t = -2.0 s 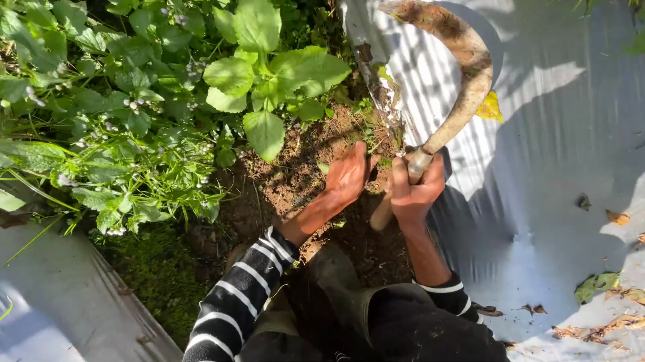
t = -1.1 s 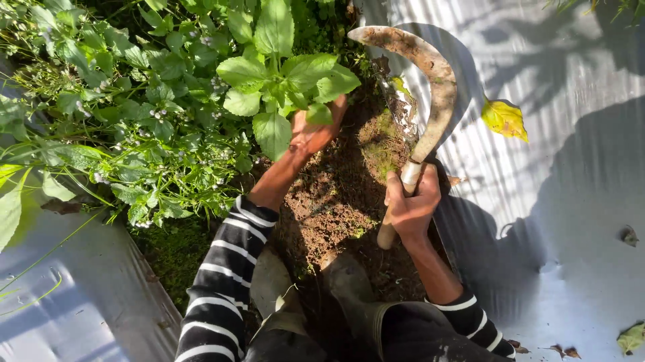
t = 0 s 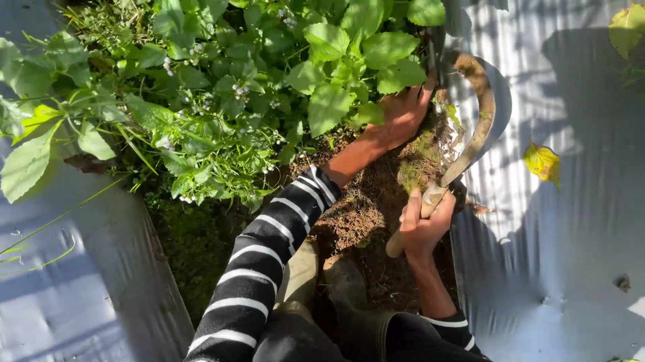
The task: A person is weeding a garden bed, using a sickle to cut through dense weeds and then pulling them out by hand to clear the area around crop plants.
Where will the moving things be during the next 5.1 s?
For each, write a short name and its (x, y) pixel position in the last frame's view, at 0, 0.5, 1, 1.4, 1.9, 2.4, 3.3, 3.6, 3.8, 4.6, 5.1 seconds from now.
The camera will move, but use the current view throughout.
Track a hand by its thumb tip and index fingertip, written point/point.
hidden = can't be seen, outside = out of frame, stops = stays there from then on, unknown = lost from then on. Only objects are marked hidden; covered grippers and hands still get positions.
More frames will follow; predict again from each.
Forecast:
curved sickle with wooden handle: (472, 149) (474, 150) (442, 133) (408, 145) (420, 141) (430, 118) (408, 115) (414, 99) (399, 145) (410, 152) (438, 137)
left hand: (417, 98)/(435, 71) (367, 82)/(375, 68) (373, 71)/(373, 72) (337, 71)/(339, 71) (316, 81)/(316, 86) (314, 106)/(319, 98) (305, 125)/(313, 110) (305, 126)/(308, 109) (296, 136)/(294, 117) (263, 167)/(281, 126) (264, 164)/(282, 128)
right hand: (416, 191)/(427, 189) (419, 191)/(429, 192) (412, 171)/(419, 171) (386, 168)/(402, 162) (391, 174)/(396, 172) (394, 157)/(400, 151) (384, 151)/(387, 145) (387, 138)/(394, 133) (373, 188)/(384, 164) (370, 200)/(382, 193) (385, 180)/(398, 174)

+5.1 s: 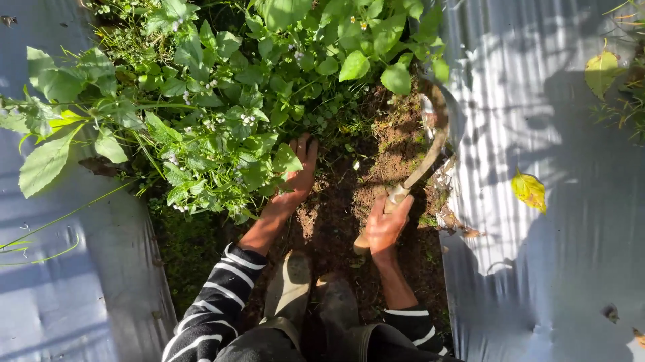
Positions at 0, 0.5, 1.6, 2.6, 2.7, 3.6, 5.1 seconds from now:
curved sickle with wooden handle: (428, 161) (409, 185) (382, 199) (397, 160) (400, 165) (385, 154) (385, 137)
left hand: (263, 180)/(282, 147) (272, 176)/(288, 146) (287, 160)/(313, 150) (347, 166)/(341, 159) (349, 165)/(341, 156) (316, 136)/(317, 107) (297, 159)/(304, 137)
right hand: (378, 200)/(390, 195) (379, 218)/(385, 215) (359, 229)/(363, 227) (369, 207)/(370, 207) (366, 213)/(367, 218) (360, 199)/(363, 202) (359, 189)/(361, 184)

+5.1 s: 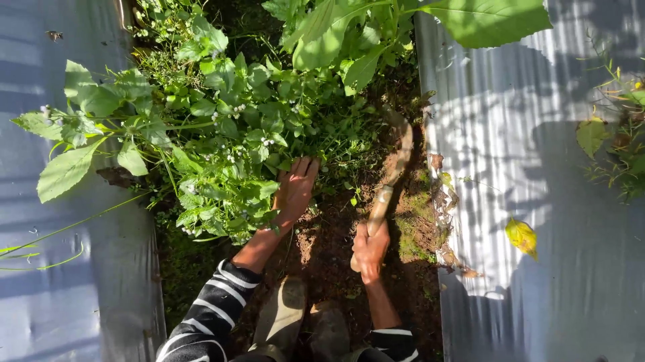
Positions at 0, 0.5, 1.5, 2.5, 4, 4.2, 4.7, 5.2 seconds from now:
curved sickle with wooden handle: (394, 173) (416, 157) (397, 159) (399, 159) (410, 210) (404, 201) (388, 227) (405, 208)
left hand: (305, 184)/(315, 165) (308, 192)/(315, 168) (303, 196)/(312, 171) (293, 184)/(304, 176) (341, 164)/(351, 150) (338, 171)/(346, 160) (344, 174)/(350, 171) (334, 186)/(341, 185)
right hand: (365, 221)/(368, 215) (372, 205)/(382, 197) (368, 211)/(371, 207) (360, 210)/(362, 209) (378, 268)/(379, 267) (375, 260)/(376, 259) (372, 274)/(370, 276) (372, 271)/(373, 270)

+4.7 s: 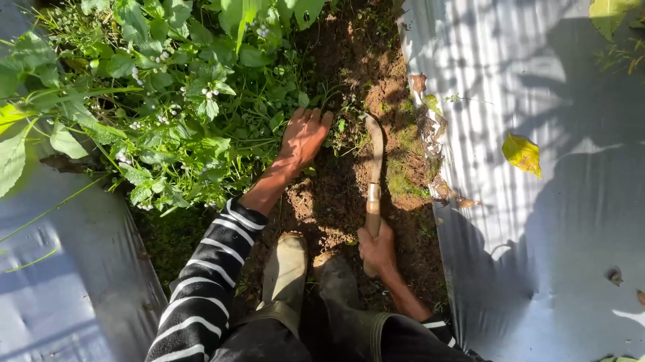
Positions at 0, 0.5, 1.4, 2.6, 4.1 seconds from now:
curved sickle with wooden handle: (376, 171) (392, 148) (407, 148) (392, 195) (402, 193)
left hand: (321, 118)/(328, 114) (311, 134)/(319, 131) (339, 151)/(355, 126) (326, 174)/(327, 173) (324, 160)/(336, 151)
right hand: (362, 223)/(361, 224) (363, 219)/(363, 218) (371, 216)/(374, 217) (382, 248)/(383, 257) (389, 250)/(390, 257)

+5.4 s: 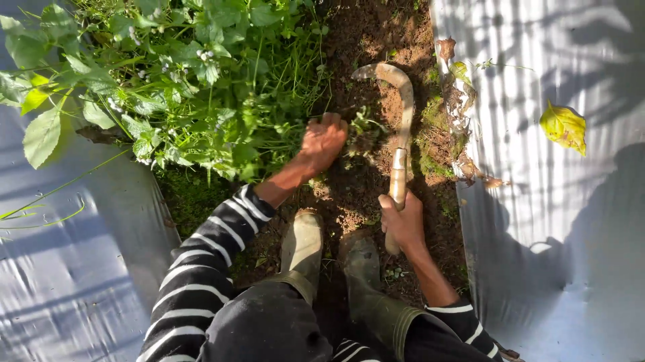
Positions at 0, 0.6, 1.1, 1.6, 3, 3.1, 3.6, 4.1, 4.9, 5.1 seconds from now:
curved sickle with wooden handle: (404, 133) (400, 108) (376, 113) (377, 109) (355, 86) (363, 88) (368, 63) (371, 31) (352, 113) (370, 63)
left hand: (330, 142)/(340, 124) (276, 145)/(277, 125) (291, 157)/(302, 126) (297, 150)/(301, 130) (299, 151)/(302, 132) (299, 151)/(303, 131) (299, 154)/(303, 131) stops
right hand: (384, 194)/(387, 203) (373, 160)/(367, 177) (363, 154)/(357, 174) (361, 152)/(355, 173) (347, 125)/(341, 146) (350, 132)/(344, 153) (352, 107)/(344, 128) (354, 80)/(345, 102) (351, 152)/(347, 173) (354, 117)/(348, 138)

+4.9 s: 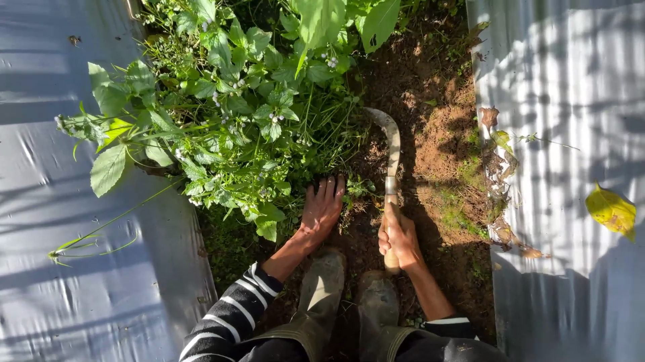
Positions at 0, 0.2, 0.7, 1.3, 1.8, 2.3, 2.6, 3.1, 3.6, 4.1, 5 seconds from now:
curved sickle with wooden handle: (392, 166) (415, 122) (398, 138) (423, 154) (403, 178) (385, 163) (398, 149) (344, 182) (376, 141) (337, 167) (362, 178)
left hand: (335, 199)/(340, 181) (334, 202)/(341, 183) (337, 201)/(343, 181) (342, 172)/(344, 127) (298, 172)/(308, 165) (288, 180)/(296, 165) (285, 185)/(297, 174) (280, 199)/(292, 188) (286, 220)/(294, 207) (294, 215)/(294, 207) (284, 226)/(290, 218)
right hand: (389, 204)/(383, 224) (395, 171)/(386, 190) (386, 186)/(380, 205) (410, 202)/(398, 220) (397, 217)/(387, 243) (383, 202)/(378, 225) (381, 194)/(370, 213) (366, 217)/(365, 220) (366, 180)/(360, 201) (350, 193)/(350, 208) (366, 217)/(363, 232)

